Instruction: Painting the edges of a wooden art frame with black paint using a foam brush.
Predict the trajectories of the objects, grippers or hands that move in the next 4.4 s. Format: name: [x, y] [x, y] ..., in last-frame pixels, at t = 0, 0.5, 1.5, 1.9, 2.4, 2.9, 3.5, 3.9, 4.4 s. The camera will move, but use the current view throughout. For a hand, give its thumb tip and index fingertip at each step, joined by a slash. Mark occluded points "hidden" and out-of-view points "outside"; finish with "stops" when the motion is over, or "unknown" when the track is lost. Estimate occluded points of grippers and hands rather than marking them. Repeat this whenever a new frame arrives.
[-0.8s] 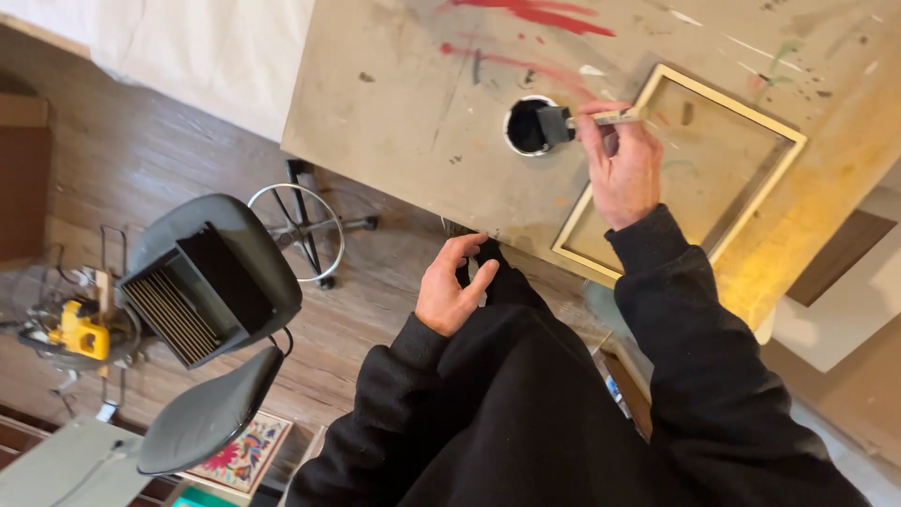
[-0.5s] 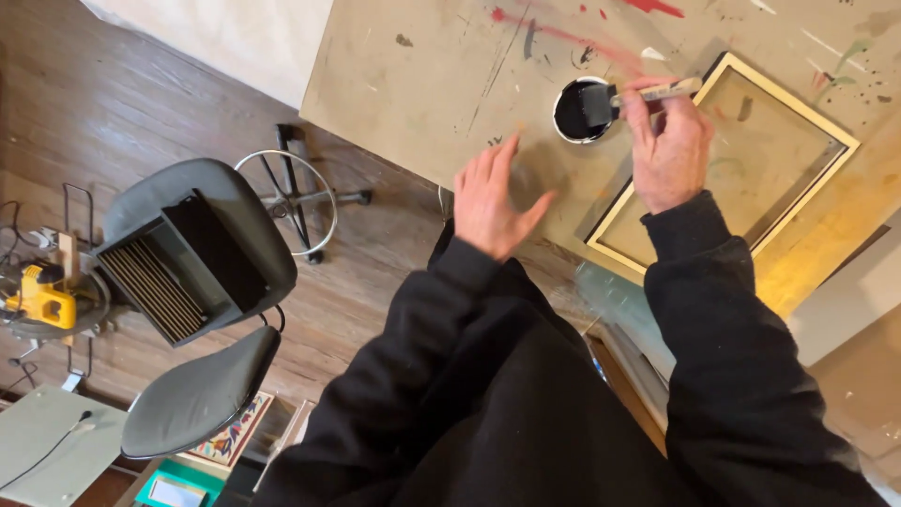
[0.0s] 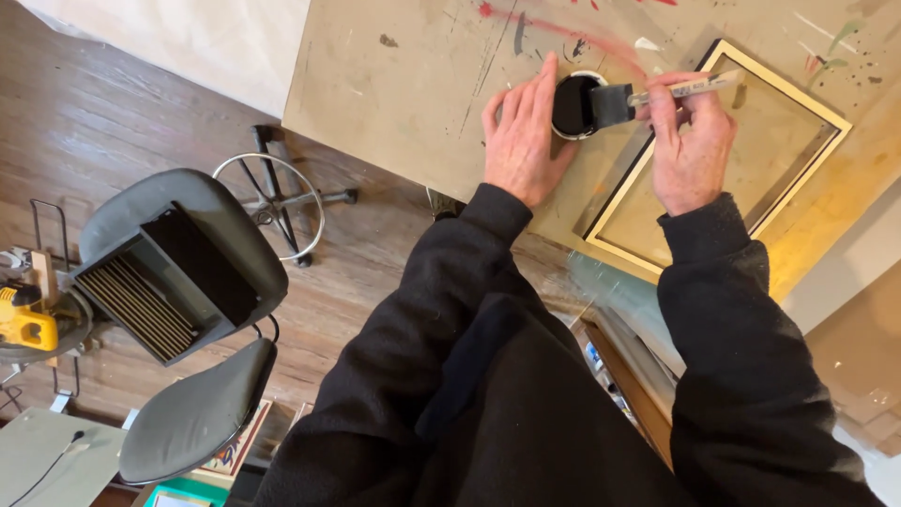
foam brush with wooden handle: [662, 93] [663, 107] [775, 299] [763, 308] [759, 309] [763, 310] [761, 301] [773, 293] [778, 271]
left hand: [571, 146]/[547, 56] [568, 143]/[548, 50] [489, 226]/[465, 188] [486, 160]/[455, 135] stops
right hand: [658, 85]/[656, 86] [654, 102]/[658, 101] [780, 296]/[769, 293] [762, 305]/[756, 300] [756, 306]/[751, 300] [760, 308]/[753, 302] [758, 296]/[750, 291] [769, 290]/[763, 288] [771, 266]/[767, 263]

